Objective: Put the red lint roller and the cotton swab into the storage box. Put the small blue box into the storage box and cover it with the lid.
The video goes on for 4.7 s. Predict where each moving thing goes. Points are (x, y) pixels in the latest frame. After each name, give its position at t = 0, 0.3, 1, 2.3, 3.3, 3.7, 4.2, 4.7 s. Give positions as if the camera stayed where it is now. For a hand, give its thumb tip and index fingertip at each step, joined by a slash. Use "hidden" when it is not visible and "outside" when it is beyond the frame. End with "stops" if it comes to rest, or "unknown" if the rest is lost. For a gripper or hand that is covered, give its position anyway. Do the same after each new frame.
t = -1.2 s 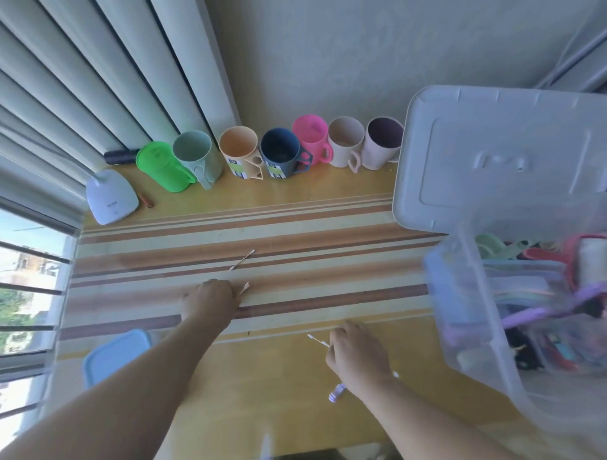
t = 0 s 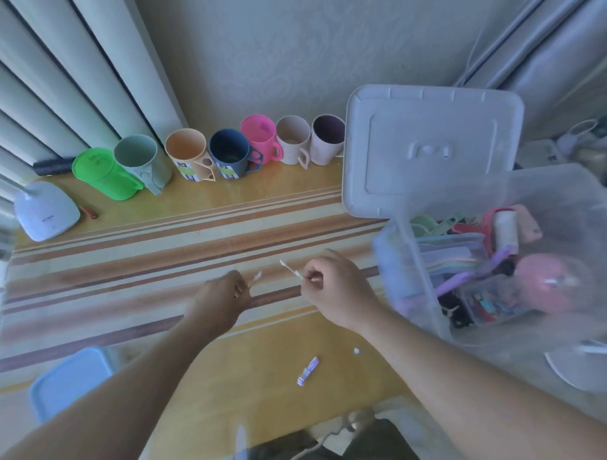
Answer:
pair of cotton swabs: (252, 282) (354, 240) hidden hidden hidden hidden hidden hidden
cotton swab: (292, 270) (440, 232) hidden hidden hidden hidden hidden hidden
small purple clip: (307, 371) (307, 371) hidden (308, 375) (382, 255) (452, 234) hidden hidden
small blue box: (72, 382) (72, 382) (72, 382) (94, 381) (298, 334) (324, 332) (322, 332) (284, 342)
left hand: (244, 291)/(242, 293) (346, 255)/(347, 251) (435, 244)/(432, 242) (131, 396)/(92, 372) (296, 351)/(280, 324) (324, 338)/(313, 337) (349, 372)/(326, 314) (277, 385)/(243, 324)
right hand: (307, 281)/(307, 285) (461, 249)/(461, 250) (494, 237)/(508, 238) (309, 370)/(309, 365) (393, 260)/(398, 264) (462, 236)/(455, 230) (354, 322)/(333, 305) (328, 362)/(292, 304)

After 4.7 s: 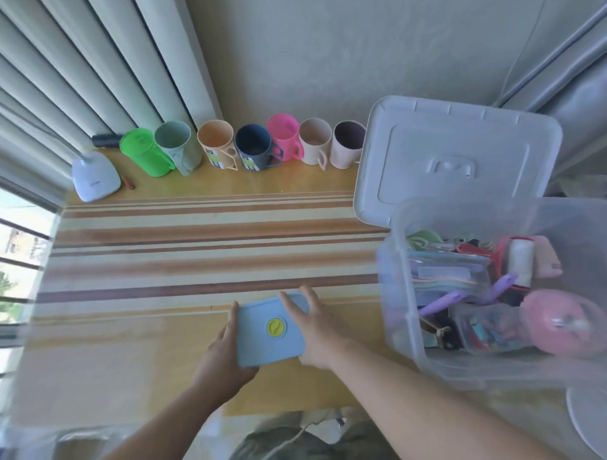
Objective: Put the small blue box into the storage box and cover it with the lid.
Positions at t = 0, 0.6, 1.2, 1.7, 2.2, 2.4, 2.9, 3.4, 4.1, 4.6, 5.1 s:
small blue box: (273, 329) (526, 291) (589, 306) (479, 241) (456, 242) (456, 242) (456, 242) (456, 242) hidden hidden hidden
white storage box lid: (452, 167) (452, 167) (452, 167) (452, 167) (452, 167) (452, 167) (447, 169) (473, 151) (519, 261) (509, 291) (497, 276)
left hand: (255, 365)/(234, 301) (452, 342)/(467, 239) (498, 311)/(525, 270) (450, 261)/(437, 228) (462, 287)/(428, 250) (462, 266)/(441, 249) (387, 156)/(379, 161) (399, 121)/(404, 139) (452, 297)/(446, 228) (439, 342)/(428, 291) (428, 305)/(400, 266)
right hand: (307, 354)/(282, 292) (521, 345)/(536, 257) outside/(590, 270) (504, 260)/(506, 226) (496, 261)/(488, 233) (511, 258)/(492, 231) (558, 180)/(556, 177) (602, 139)/(605, 132) outside outside outside

